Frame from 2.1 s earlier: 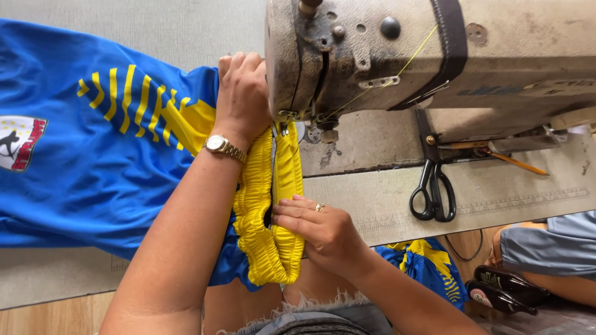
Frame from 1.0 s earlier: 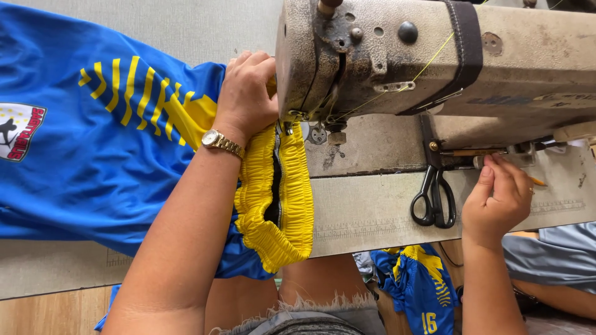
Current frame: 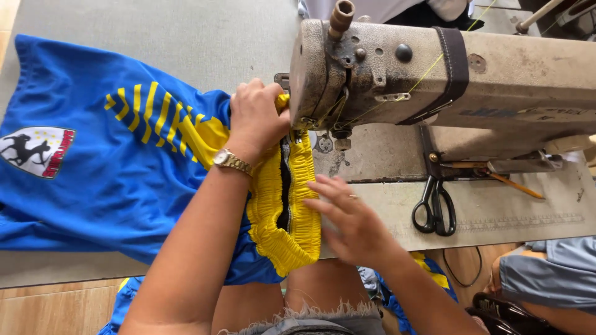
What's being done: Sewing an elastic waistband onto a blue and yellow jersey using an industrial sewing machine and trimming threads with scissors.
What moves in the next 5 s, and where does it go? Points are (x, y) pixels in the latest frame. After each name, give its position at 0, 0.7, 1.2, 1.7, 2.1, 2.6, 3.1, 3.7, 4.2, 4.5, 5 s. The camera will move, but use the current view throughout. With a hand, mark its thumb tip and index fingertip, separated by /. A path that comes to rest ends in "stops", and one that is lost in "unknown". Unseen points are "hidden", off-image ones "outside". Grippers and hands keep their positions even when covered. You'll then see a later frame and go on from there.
blue and yellow jersey shorts: (154, 167) (147, 172) (140, 174) (143, 176) (157, 178) (148, 188) (142, 183) (141, 182) (128, 173) stops
left hand: (287, 111)/(281, 106) (286, 116)/(285, 93) (286, 112)/(284, 94) (289, 109)/(278, 107) (285, 105)/(272, 108) (284, 116)/(283, 105) (281, 120)/(284, 107) (278, 112)/(279, 112) (200, 71)/(190, 45) (182, 68)/(218, 45) (160, 68)/(190, 56)
right hand: (330, 217)/(306, 198) (313, 213)/(290, 203) (305, 242)/(281, 207) (305, 240)/(292, 226) (319, 208)/(310, 207) (324, 226)/(311, 211) (305, 221)/(284, 201) (300, 219)/(285, 216) (232, 228)/(227, 169) (193, 244)/(167, 194) (198, 239)/(179, 180)

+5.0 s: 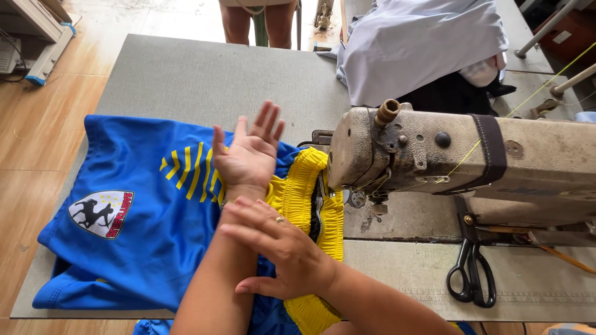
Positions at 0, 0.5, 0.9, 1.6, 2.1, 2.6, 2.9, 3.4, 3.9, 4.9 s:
blue and yellow jersey shorts: (182, 219) (182, 219) (182, 219) (182, 219) (186, 226) (187, 228) (184, 225) (193, 225) (195, 224) (202, 218)
left hand: (217, 127)/(239, 113) (315, 181)/(299, 223) (312, 184)/(302, 219) (184, 121)/(196, 115) (323, 169)/(322, 148) (316, 168)/(321, 155) (316, 168)/(321, 158) (318, 159)/(318, 160) (323, 154)/(318, 158) (325, 148)/(321, 151)
right hand: (239, 289)/(226, 230) (310, 184)/(274, 167) (310, 178)/(279, 173) (282, 270)/(269, 234) (330, 274)/(311, 253) (324, 279)/(311, 257) (328, 291)/(306, 255) (337, 298)/(315, 291) (338, 288)/(321, 278) (339, 278)/(322, 269)

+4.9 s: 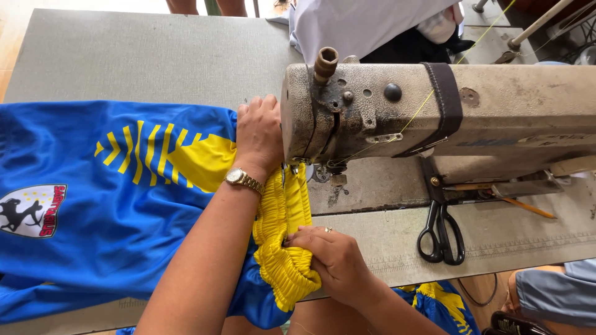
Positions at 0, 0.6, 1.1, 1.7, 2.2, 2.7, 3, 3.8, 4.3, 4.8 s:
left hand: (286, 118)/(282, 122) (281, 118)/(278, 120) (281, 156)/(275, 144) (270, 145)/(272, 142) (276, 127)/(273, 131) (278, 126)/(274, 129) (285, 127)/(275, 132) (286, 133)/(276, 135) (276, 144)/(275, 139) (270, 130)/(273, 134)
right hand: (309, 250)/(290, 243) (298, 246)/(283, 232) (298, 242)/(279, 236) (305, 271)/(290, 263) (298, 259)/(285, 250) (298, 254)/(284, 241) (334, 245)/(308, 229) (501, 205)/(496, 192) (345, 248)/(324, 224) (290, 310)/(285, 297)

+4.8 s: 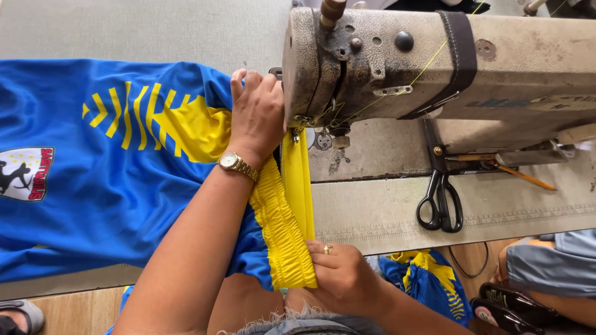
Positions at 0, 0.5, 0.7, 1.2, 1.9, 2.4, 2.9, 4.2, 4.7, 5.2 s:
blue and yellow jersey shorts: (144, 169) (161, 158) (160, 140) (146, 141) (142, 166) (154, 168) (165, 137) (162, 189) (172, 161) (169, 138)
left hand: (275, 101)/(278, 105) (279, 88)/(281, 88) (279, 73)/(279, 72) (263, 76)/(263, 70) (291, 112)/(284, 108) (271, 107)/(279, 106) (270, 65)/(274, 66) (289, 104)/(283, 113) (279, 80)/(277, 83) (283, 64)/(278, 58)
right hand: (297, 281)/(291, 269) (307, 250)/(299, 240) (304, 228)/(297, 219) (279, 220)/(276, 184) (302, 252)/(289, 248) (312, 288)/(298, 277) (311, 221)/(296, 217) (302, 305)/(297, 296) (309, 247)/(300, 240) (299, 213)/(298, 197)

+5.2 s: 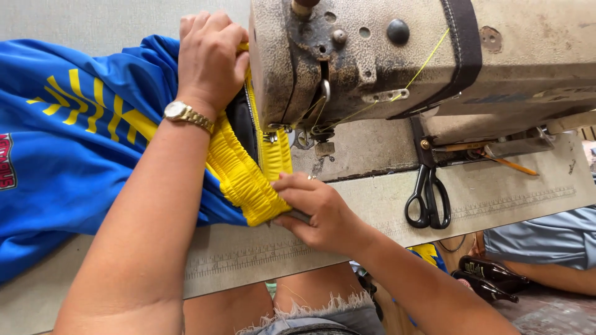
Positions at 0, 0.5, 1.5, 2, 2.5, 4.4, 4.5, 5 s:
blue and yellow jersey shorts: (116, 149) (88, 204) (128, 178) (121, 165) (115, 167) (144, 197) (112, 190) (115, 182)
left hand: (248, 53)/(242, 46) (257, 111)/(254, 102) (240, 59)/(245, 64) (251, 41)/(242, 44) (255, 50)/(248, 49) (156, 99)/(131, 89) (250, 111)/(240, 74) (255, 95)/(254, 93)
right hand: (275, 223)/(273, 204) (262, 269)/(260, 271) (283, 230)/(276, 225) (289, 198)/(278, 184) (489, 169)/(504, 149) (321, 231)/(282, 223) (301, 240)/(264, 220) (270, 249)/(260, 246)

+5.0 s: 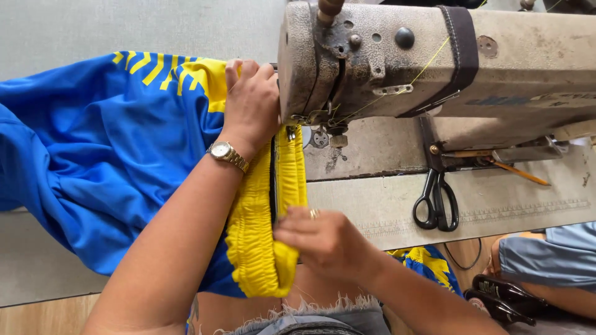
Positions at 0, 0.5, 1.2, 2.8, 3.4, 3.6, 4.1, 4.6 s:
blue and yellow jersey shorts: (149, 167) (160, 169) (171, 156) (159, 145) (150, 176) (156, 189) (130, 180) (146, 169)
left hand: (276, 98)/(276, 96) (277, 86)/(274, 90) (280, 61)/(273, 66) (278, 65)/(274, 69) (61, 171)/(64, 93) (23, 206)/(52, 165) (229, 116)/(211, 79) (274, 109)/(274, 106)
right hand: (285, 237)/(275, 234) (301, 272)/(291, 259) (312, 238)/(294, 231) (501, 169)/(493, 163) (316, 216)/(307, 185) (267, 279)/(252, 249) (331, 231)/(297, 213) (285, 229)/(266, 198)

